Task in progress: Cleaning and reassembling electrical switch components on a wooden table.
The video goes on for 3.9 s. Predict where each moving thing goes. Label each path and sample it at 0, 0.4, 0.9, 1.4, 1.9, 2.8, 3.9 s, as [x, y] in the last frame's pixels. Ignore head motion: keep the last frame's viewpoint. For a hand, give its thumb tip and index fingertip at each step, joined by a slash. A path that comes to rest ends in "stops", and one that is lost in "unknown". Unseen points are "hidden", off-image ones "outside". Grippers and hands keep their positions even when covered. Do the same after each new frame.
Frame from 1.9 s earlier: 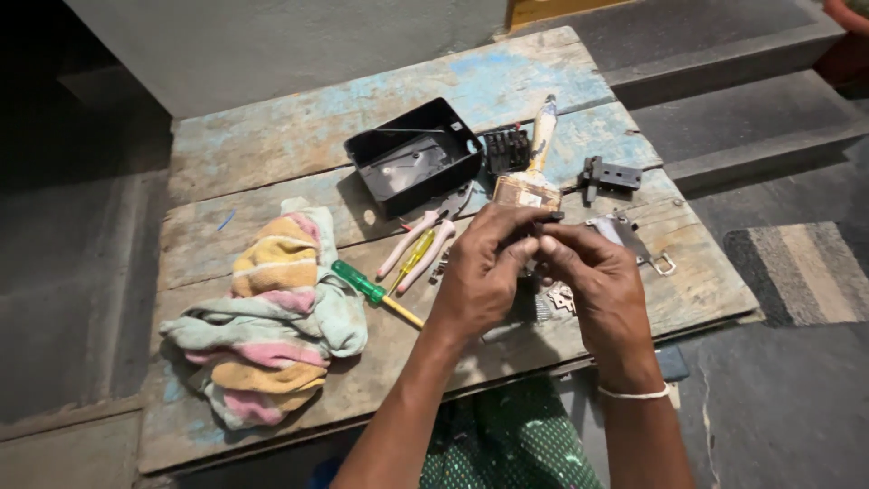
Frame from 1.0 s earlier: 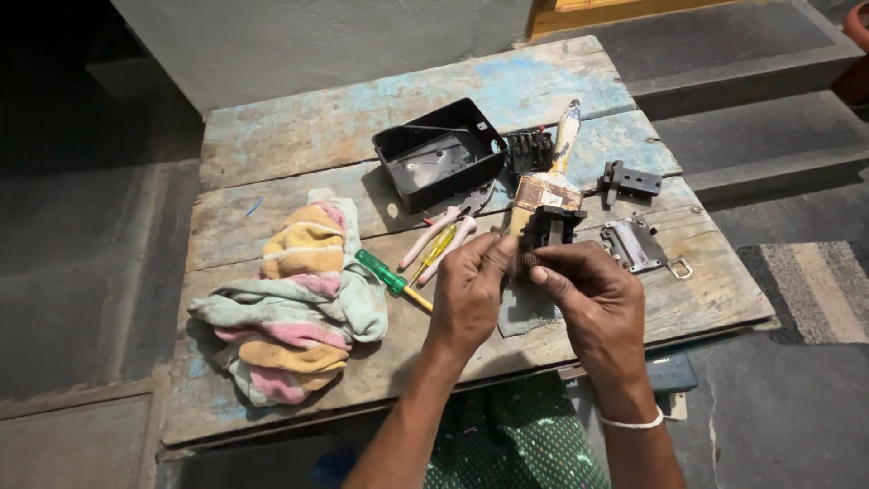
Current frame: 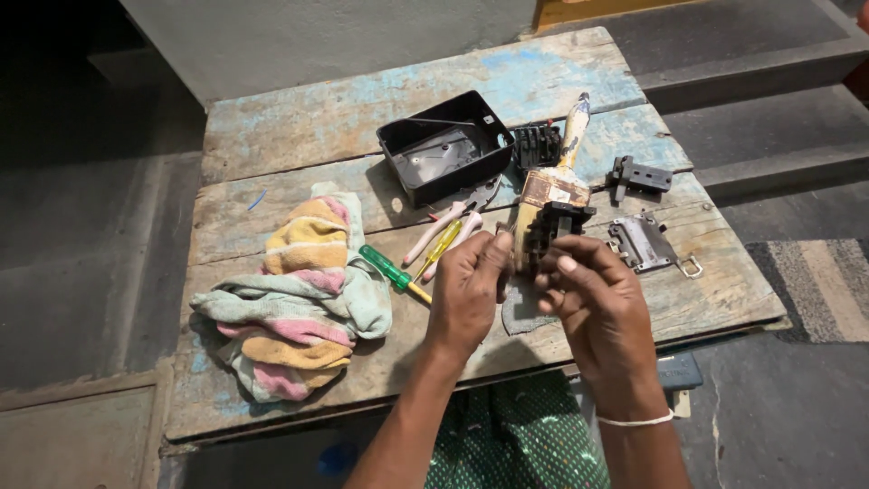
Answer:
left hand: [505, 237]/[509, 272] [521, 254]/[521, 256] [517, 263]/[523, 247] [502, 258]/[514, 252] [501, 255]/[506, 250] [518, 265]/[524, 255] [503, 260]/[507, 257]
right hand: [567, 260]/[559, 245] [537, 263]/[530, 261] [538, 265]/[527, 256] [549, 266]/[541, 254] [559, 260]/[553, 248] [547, 263]/[538, 240] [567, 257]/[562, 247]

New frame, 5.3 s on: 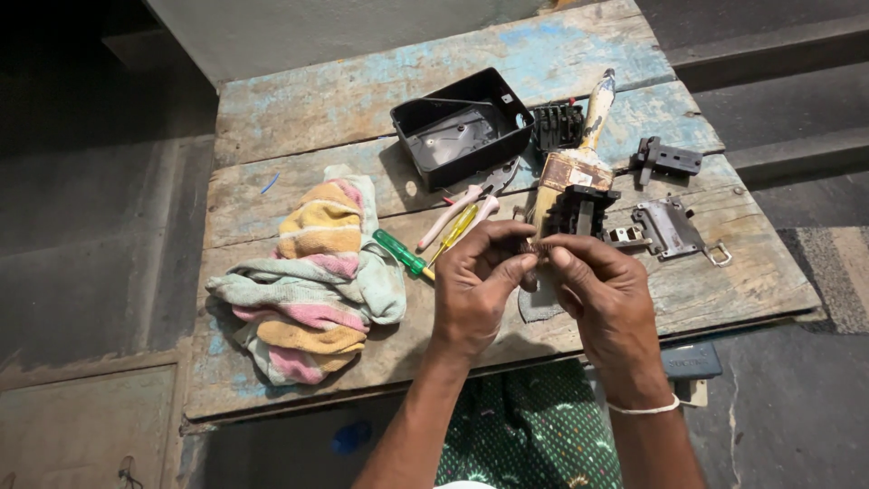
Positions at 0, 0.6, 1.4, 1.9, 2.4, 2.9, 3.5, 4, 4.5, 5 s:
left hand: [531, 258]/[533, 232] [530, 259]/[533, 242] [514, 249]/[516, 235] [536, 262]/[531, 229] [517, 248]/[519, 234] [511, 253]/[512, 249] [531, 257]/[536, 254] [538, 248]/[536, 269] [519, 239]/[515, 266] [524, 241]/[523, 265]
right hand: [558, 254]/[547, 245] [555, 260]/[541, 245] [571, 246]/[561, 236] [558, 250]/[548, 240] [602, 226]/[558, 230] [629, 214]/[563, 214] [577, 246]/[547, 226] [544, 268]/[538, 248] [559, 265]/[553, 250] [559, 261]/[549, 246]

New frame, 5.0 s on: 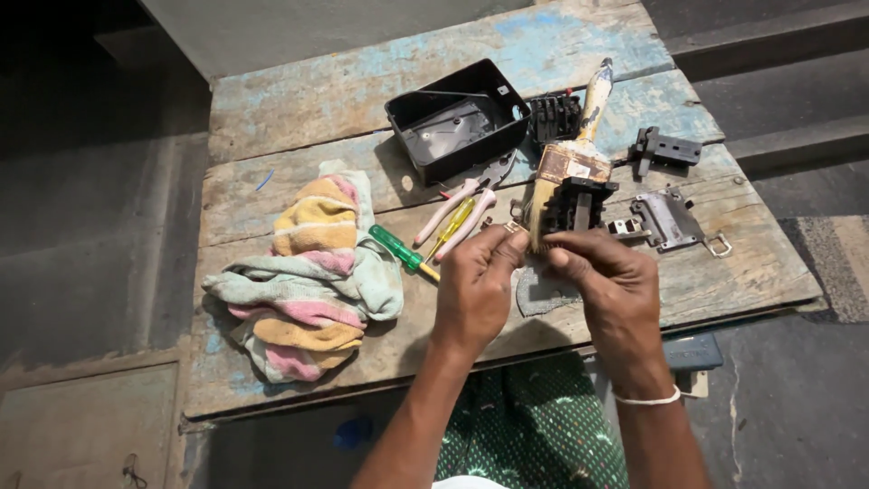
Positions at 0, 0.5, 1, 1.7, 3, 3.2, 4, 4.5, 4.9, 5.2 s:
small metal coil spring: [536, 242] [538, 246] [533, 246] [533, 247] [536, 265] [537, 267] hidden hidden [533, 262] [530, 267]
left hand: [523, 234]/[523, 259] [535, 251]/[535, 248] [522, 245]/[524, 243] [516, 243]/[520, 235] [526, 267]/[526, 265] [529, 271]/[525, 264] [529, 271]/[535, 256] [522, 270]/[539, 246] [523, 266]/[530, 250] [524, 272]/[535, 254]
right hand: [559, 254]/[549, 240] [544, 266]/[539, 242] [553, 257]/[549, 239] [550, 260]/[551, 237] [552, 265]/[537, 247] [552, 264]/[537, 248] [550, 258]/[522, 253] [551, 253]/[523, 248] [546, 258]/[531, 241] [543, 263]/[536, 235]

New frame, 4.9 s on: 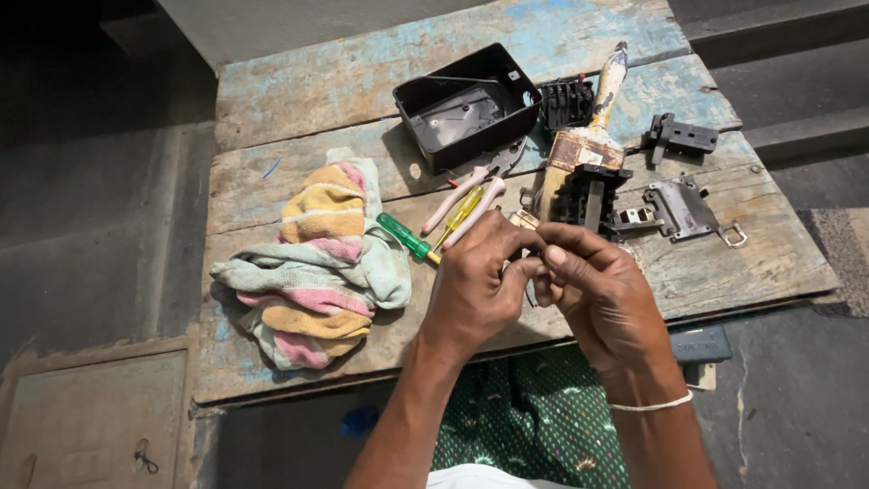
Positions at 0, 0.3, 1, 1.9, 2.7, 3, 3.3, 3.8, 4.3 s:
left hand: [532, 259]/[540, 242] [533, 264]/[544, 246] [530, 260]/[533, 245] [530, 254]/[536, 237] [532, 257]/[535, 238] [535, 260]/[542, 245] [542, 267]/[551, 244] [547, 278]/[551, 255] [538, 276]/[551, 242]
right hand: [555, 250]/[540, 233] [552, 255]/[545, 226] [553, 260]/[543, 233] [556, 251]/[548, 230] [558, 258]/[551, 237] [578, 251]/[552, 233] [575, 258]/[534, 245] [570, 264]/[527, 252] [557, 260]/[536, 246]

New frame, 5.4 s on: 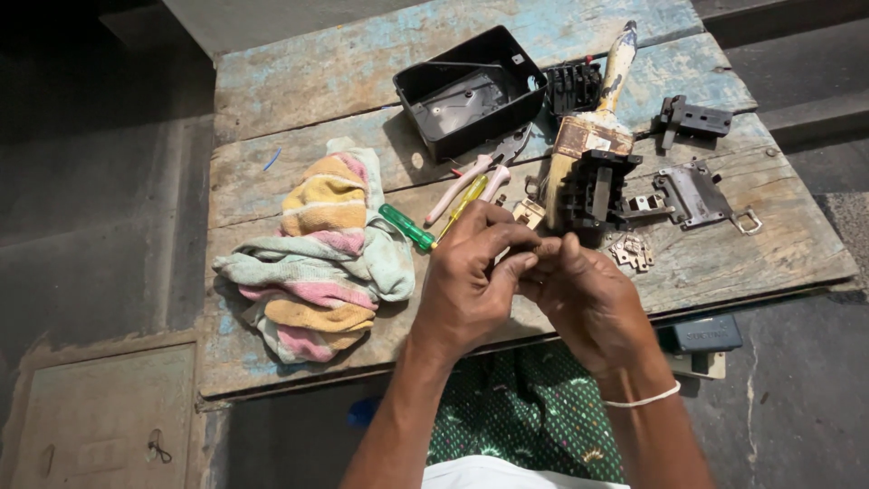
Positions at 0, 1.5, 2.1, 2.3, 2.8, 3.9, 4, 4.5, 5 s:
small metal coil spring: hidden [541, 252] [540, 247] [540, 249] [539, 246] hidden hidden hidden [525, 245]
left hand: [526, 256]/[537, 240] [529, 251]/[533, 240] [533, 253]/[538, 248] [531, 250]/[537, 250] [527, 243]/[531, 248] [422, 212]/[504, 185] [424, 211]/[504, 182] [485, 226]/[518, 191] [524, 253]/[520, 233]
right hand: [574, 236]/[538, 254] [557, 248]/[544, 216] [553, 253]/[544, 233] [546, 263]/[539, 233] [555, 253]/[547, 236] [574, 244]/[557, 236] [567, 247]/[541, 239] [523, 258]/[515, 242] [556, 251]/[537, 233]

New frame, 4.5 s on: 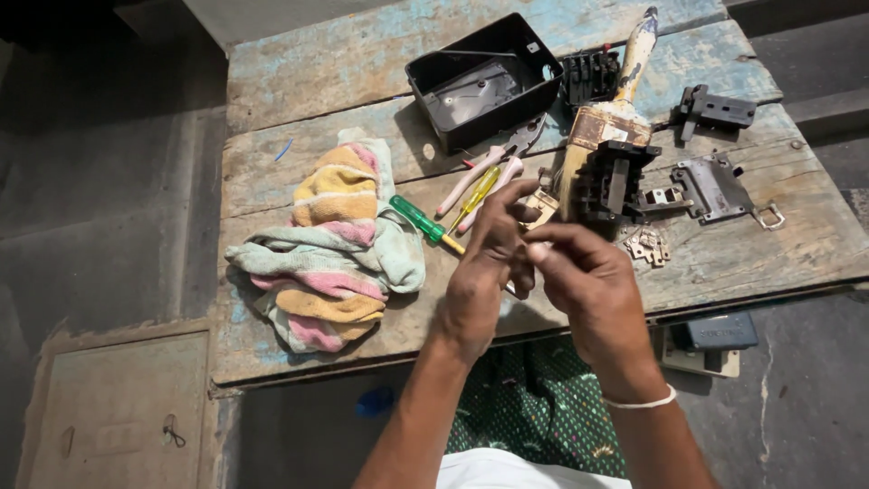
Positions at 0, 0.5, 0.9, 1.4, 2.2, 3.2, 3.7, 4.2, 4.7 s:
left hand: [502, 221]/[535, 185] [540, 249]/[537, 228] [540, 250]/[536, 234] [540, 252]/[541, 236] [540, 248]/[540, 241] [527, 244]/[525, 239] [523, 242]/[521, 238] [520, 241]/[515, 246] [531, 240]/[522, 234]
right hand: [539, 254]/[530, 238] [573, 248]/[554, 228] [567, 250]/[554, 231] [566, 255]/[557, 232] [557, 252]/[556, 231] stops

